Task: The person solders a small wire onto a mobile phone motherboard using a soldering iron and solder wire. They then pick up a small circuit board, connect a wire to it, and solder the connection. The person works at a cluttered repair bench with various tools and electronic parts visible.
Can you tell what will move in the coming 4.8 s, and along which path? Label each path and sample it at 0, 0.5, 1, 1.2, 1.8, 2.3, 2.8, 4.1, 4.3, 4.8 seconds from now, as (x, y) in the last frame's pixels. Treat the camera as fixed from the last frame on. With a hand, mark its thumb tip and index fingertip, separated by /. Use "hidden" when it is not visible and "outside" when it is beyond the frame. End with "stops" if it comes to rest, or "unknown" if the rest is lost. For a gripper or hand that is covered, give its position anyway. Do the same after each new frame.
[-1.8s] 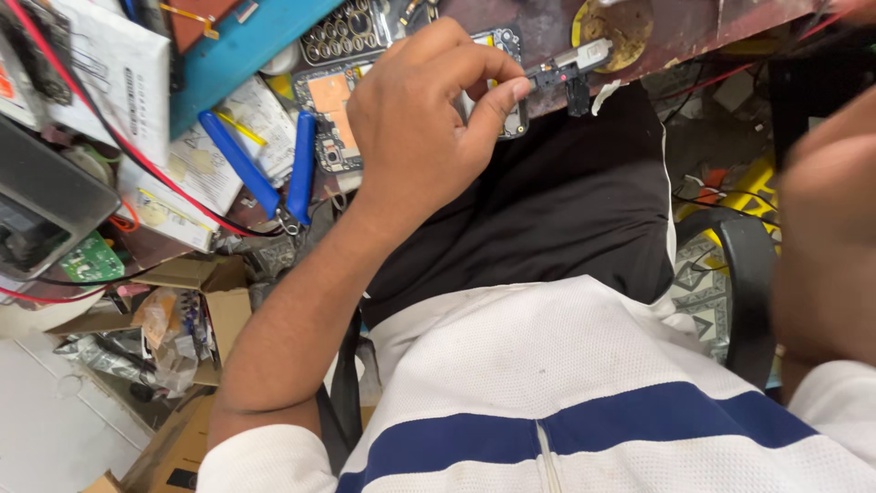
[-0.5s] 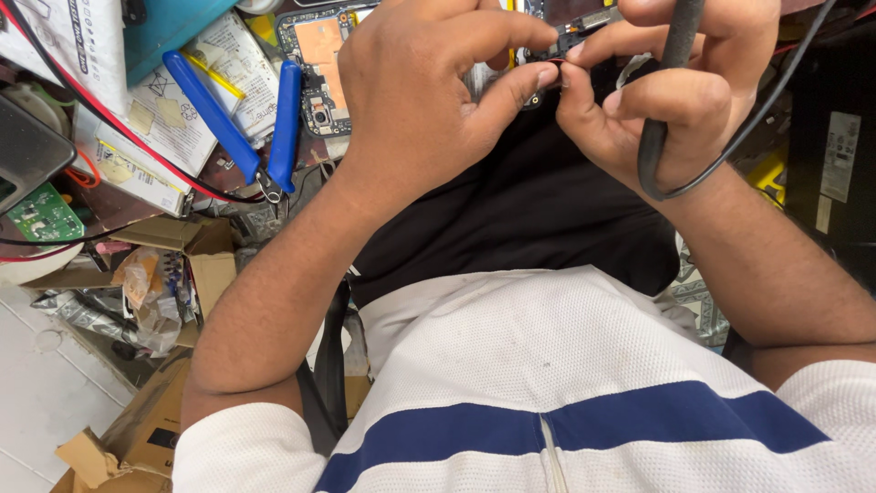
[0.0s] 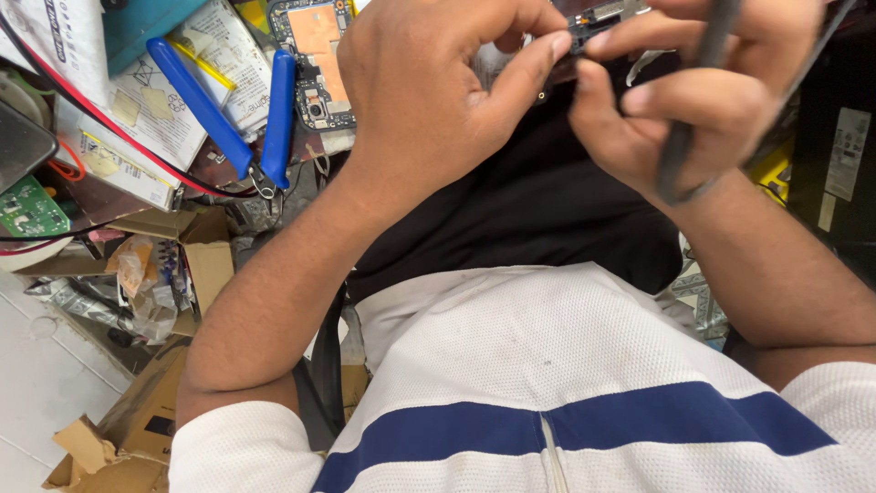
black soldering iron: (712, 48) (750, 79) (777, 124) (772, 143) (682, 164) (668, 160) (665, 158) (664, 155) (679, 160) (688, 166)
left hand: (565, 43)/(551, 37) (558, 32)/(552, 20) (539, 50)/(543, 29) (544, 44)/(545, 28) (540, 47)/(544, 31) (546, 48)/(549, 27) (547, 47)/(551, 26) (550, 43)/(555, 27) stops
right hand: (594, 71)/(658, 80) (744, 121)/(743, 91) (737, 144)/(736, 116) (721, 175)/(751, 135) (638, 167)/(691, 146) (621, 170)/(682, 153) (616, 170)/(677, 157) (618, 173)/(676, 162) (644, 176)/(685, 161) (655, 191)/(705, 175)

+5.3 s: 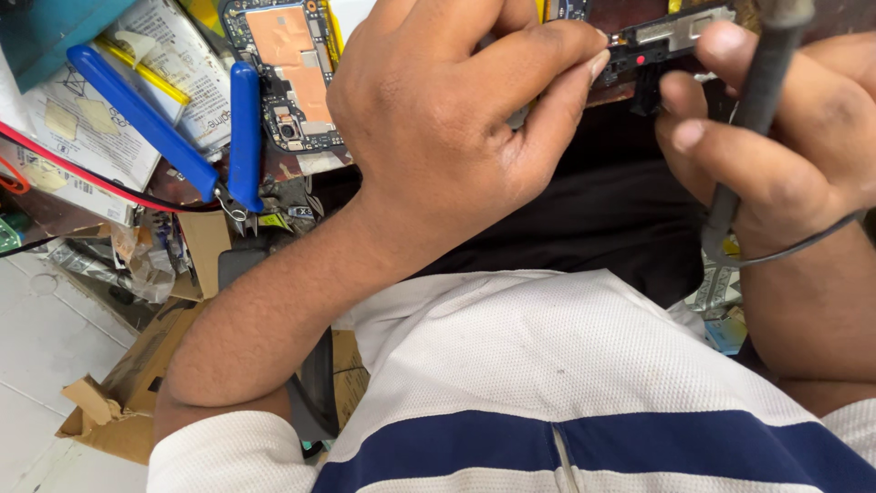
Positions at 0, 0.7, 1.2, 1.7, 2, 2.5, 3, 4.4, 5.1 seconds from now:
black soldering iron: (761, 93) (697, 73) (704, 74) (710, 79) (749, 90) (788, 106) (760, 194) (721, 193) (716, 185)
small black and silver phone module: (668, 37) (646, 41) (644, 38) (639, 41) (658, 45) stops
left hand: (574, 64)/(589, 42) (585, 54)/(586, 42) (587, 48)/(577, 50) (578, 55)/(574, 51) (577, 53)/(573, 55) (581, 52)/(578, 53) (582, 52)/(579, 60) (582, 50)/(590, 46) (584, 53)/(590, 52)
right hand: (684, 96)/(676, 129) (646, 79)/(645, 102) (645, 68)/(653, 98) (661, 78)/(656, 104) (671, 102)/(688, 124) (705, 159)/(748, 89) (689, 213)/(758, 157) (665, 182)/(697, 187) (675, 181)/(689, 176)

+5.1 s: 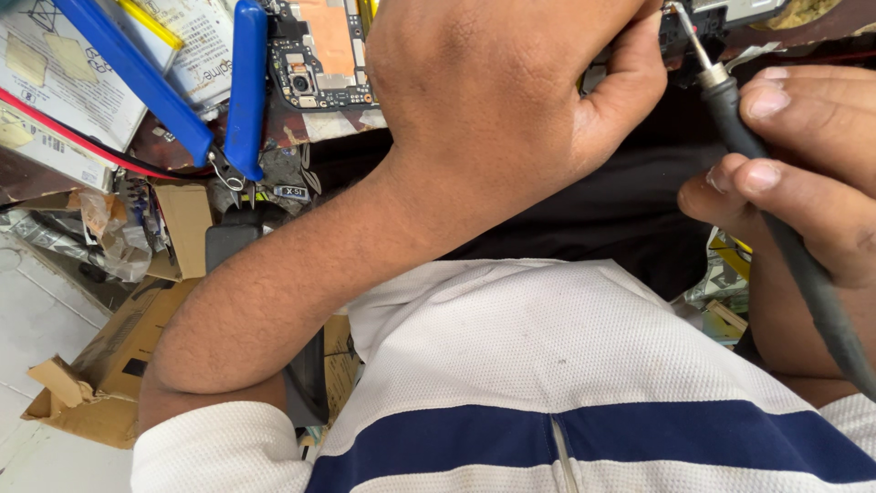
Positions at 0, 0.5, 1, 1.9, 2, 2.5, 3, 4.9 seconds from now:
left hand: (637, 17)/(645, 17) (642, 18)/(653, 5) (647, 16)/(657, 4) (643, 24)/(639, 19) (643, 24)/(639, 19) (643, 28)/(640, 17) (645, 24)/(641, 19) outside
right hand: (708, 170)/(737, 163) (693, 162)/(738, 152) (699, 173)/(759, 174) (695, 168)/(755, 172) (689, 171)/(752, 176) (700, 184)/(745, 172) (708, 183)/(746, 178) unknown

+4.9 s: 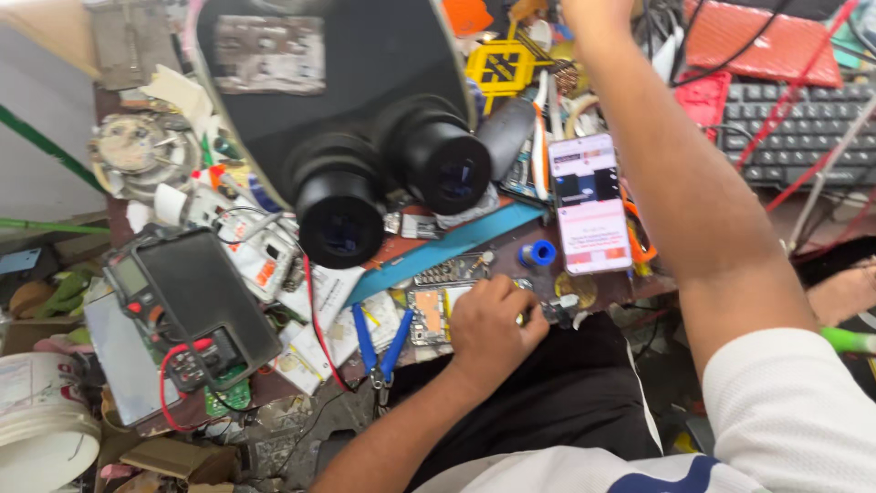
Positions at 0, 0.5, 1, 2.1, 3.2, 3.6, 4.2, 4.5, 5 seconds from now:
opened phone with exposed motherboard: (465, 310) (465, 310) (465, 310) (478, 316) (475, 327) (484, 333) (493, 302) (529, 336) (482, 373)
small black and silver phone module: (558, 307) (558, 307) (558, 307) (564, 318) (510, 322) (519, 327) (545, 304) (573, 326) hidden
blue-handled wire cutters: (381, 351) (381, 351) (381, 351) (381, 351) (358, 328) (387, 365) (438, 431) hidden hidden
left hand: (537, 310)/(529, 309) (542, 314)/(533, 310) (542, 311)/(535, 306) (479, 364)/(477, 295) (462, 359)/(453, 304) (481, 370)/(468, 311) (453, 369)/(415, 311) (461, 436)/(448, 423) (485, 361)/(475, 334)

